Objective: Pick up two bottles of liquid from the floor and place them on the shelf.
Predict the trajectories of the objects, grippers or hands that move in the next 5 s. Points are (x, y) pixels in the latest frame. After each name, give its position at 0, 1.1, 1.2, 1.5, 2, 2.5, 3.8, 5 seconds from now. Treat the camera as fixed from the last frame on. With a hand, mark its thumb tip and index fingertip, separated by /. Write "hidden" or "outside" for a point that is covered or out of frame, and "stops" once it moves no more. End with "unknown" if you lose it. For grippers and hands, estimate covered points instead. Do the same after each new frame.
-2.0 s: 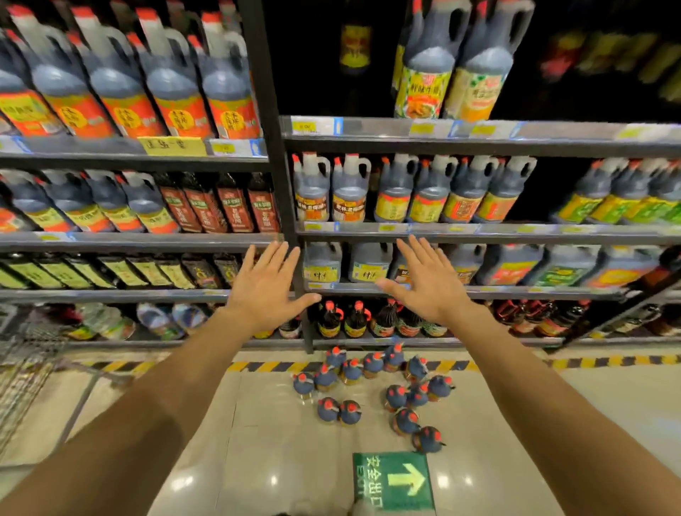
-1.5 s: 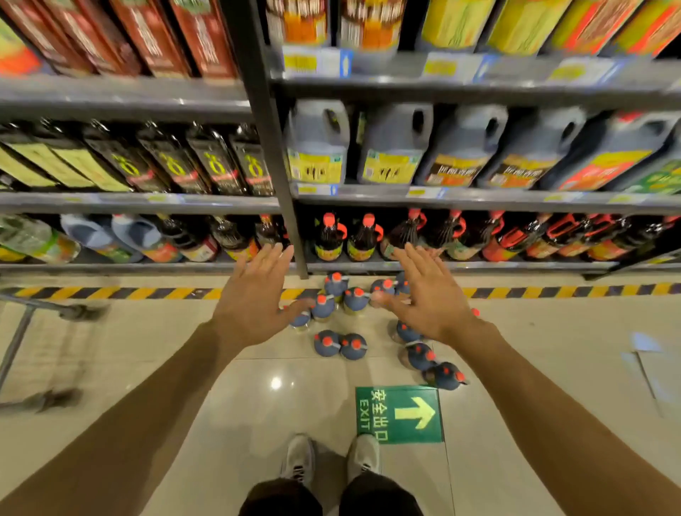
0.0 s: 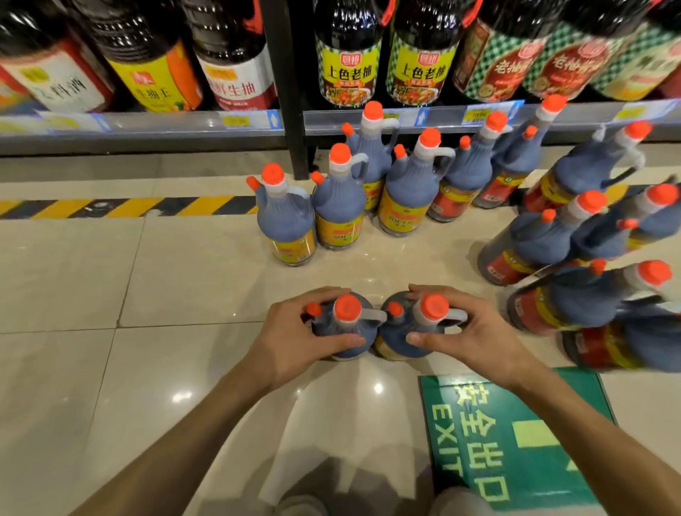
soy sauce jug with yellow label and red cap: (344, 326) (350, 279) (354, 275) (384, 95) hidden hidden hidden hidden
soy sauce jug with yellow label and red cap: (409, 326) (408, 272) (424, 259) hidden hidden hidden hidden hidden
left hand: (362, 345)/(354, 289) (360, 259)/(355, 249) (364, 248)/(360, 241) outside/(394, 29) unknown
right hand: (413, 341)/(409, 302) (416, 249)/(402, 247) (435, 235)/(413, 235) outside/(529, 25) unknown

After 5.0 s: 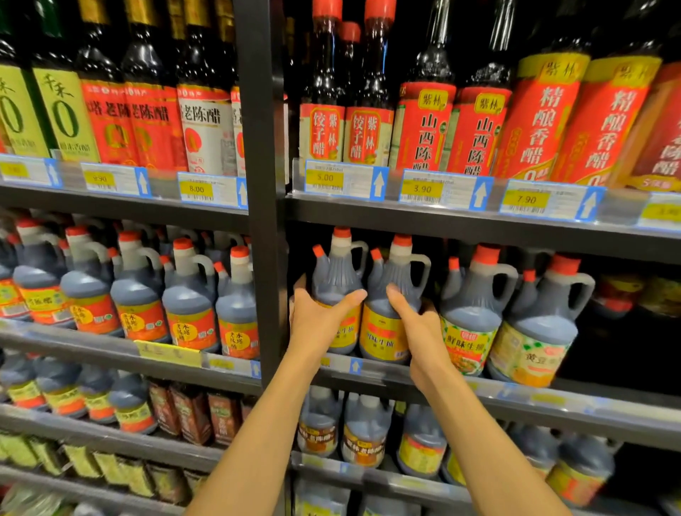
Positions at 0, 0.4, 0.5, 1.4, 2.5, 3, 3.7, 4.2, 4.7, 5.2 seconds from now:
soy sauce jug with yellow label and red cap: (336, 296) (336, 294) (334, 291) (348, 266) (351, 255) stops
soy sauce jug with yellow label and red cap: (389, 304) (391, 300) (389, 296) (393, 271) (392, 259) stops
left hand: (366, 286)/(303, 274) (360, 294)/(311, 279) (354, 296)/(317, 278) (362, 267)/(332, 253) (364, 252)/(341, 246) (367, 268)/(333, 250) (365, 278)/(333, 259) stops
right hand: (382, 289)/(402, 291) (362, 303)/(409, 291) (363, 300)/(409, 287) (371, 275)/(405, 267) (371, 263)/(396, 264) (370, 263)/(405, 263) (371, 275)/(406, 266) stops

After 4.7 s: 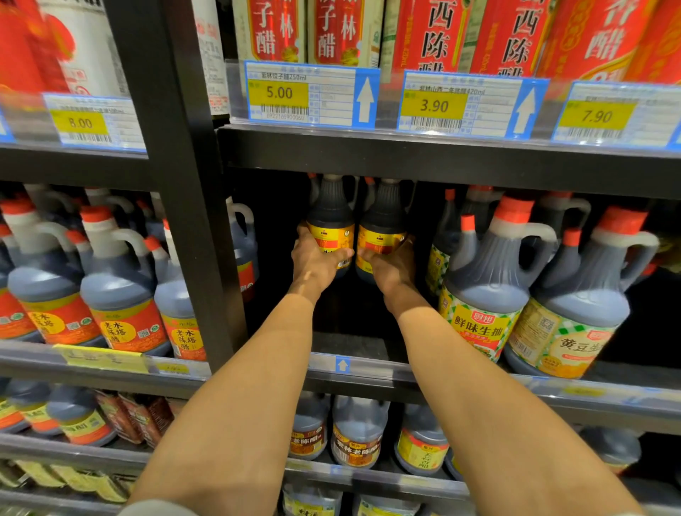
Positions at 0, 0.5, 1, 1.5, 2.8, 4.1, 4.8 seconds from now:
left hand: (349, 252)/(310, 228) (350, 253)/(313, 233) (355, 259)/(307, 229) (345, 268)/(308, 228) outside outside outside
right hand: (359, 246)/(403, 232) (358, 249)/(398, 234) (355, 252)/(399, 236) (355, 276)/(383, 248) outside outside outside

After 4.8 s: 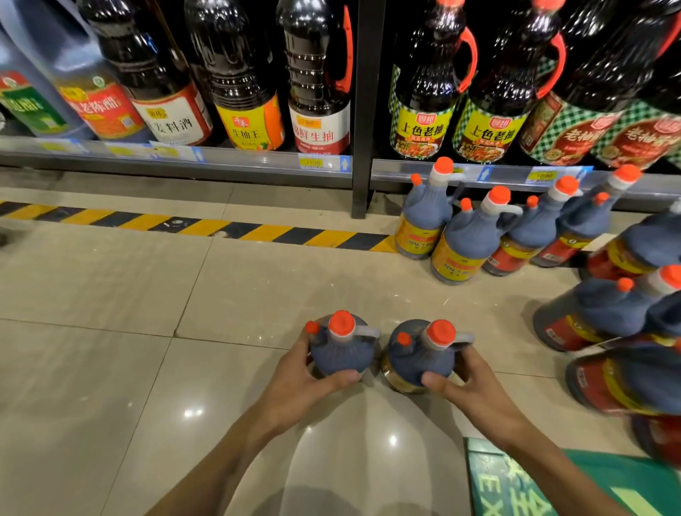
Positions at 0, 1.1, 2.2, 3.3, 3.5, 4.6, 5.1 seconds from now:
soy sauce jug with yellow label and red cap: (342, 349) (350, 285) hidden hidden hidden hidden hidden
soy sauce jug with yellow label and red cap: (418, 356) (418, 284) hidden hidden hidden hidden hidden
left hand: (357, 381)/(337, 329) (361, 254)/(354, 260) unknown
right hand: (418, 381)/(430, 333) (429, 240)/(409, 244) unknown

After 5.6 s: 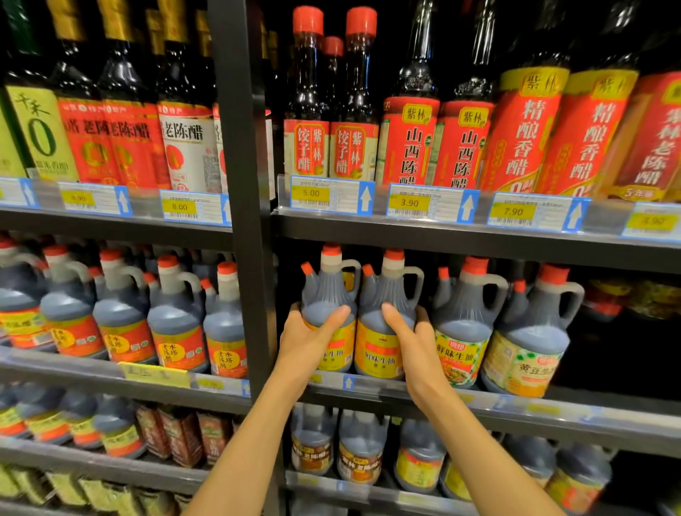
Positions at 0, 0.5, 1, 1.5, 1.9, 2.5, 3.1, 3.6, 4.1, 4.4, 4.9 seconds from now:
soy sauce jug with yellow label and red cap: (329, 316) (329, 313) (331, 311) (332, 297) (333, 292) stops
soy sauce jug with yellow label and red cap: (385, 321) (385, 320) (383, 317) (381, 305) (381, 299) (383, 297) (382, 294) (383, 295) stops
left hand: (351, 305)/(325, 298) (356, 339)/(315, 310) (352, 330)/(317, 312) (350, 316)/(318, 293) (351, 313)/(320, 288) (354, 315)/(310, 289) (350, 313)/(316, 290) (348, 313)/(313, 290) (350, 312)/(308, 283) (352, 315)/(301, 279) (353, 365)/(324, 315)
right hand: (381, 308)/(396, 295) (362, 336)/(399, 310) (366, 333)/(397, 305) (366, 320)/(392, 294) (366, 313)/(388, 290) (359, 317)/(390, 296) (361, 316)/(393, 295) (364, 319)/(393, 297) (366, 316)/(393, 299) (371, 316)/(393, 296) (362, 362)/(398, 327)

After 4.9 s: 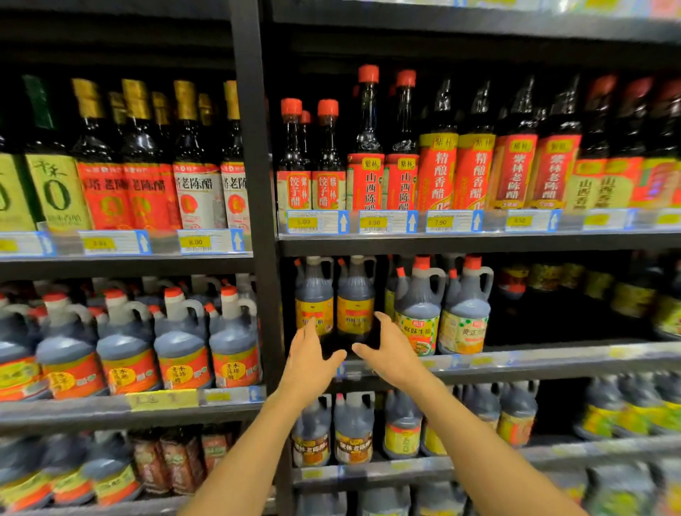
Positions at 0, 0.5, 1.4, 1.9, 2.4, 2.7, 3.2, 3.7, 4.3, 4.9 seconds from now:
left hand: (345, 351)/(315, 319) (336, 497)/(317, 428) outside outside outside outside outside outside outside outside
right hand: (352, 347)/(374, 318) (376, 482)/(403, 424) outside outside outside outside outside outside outside outside

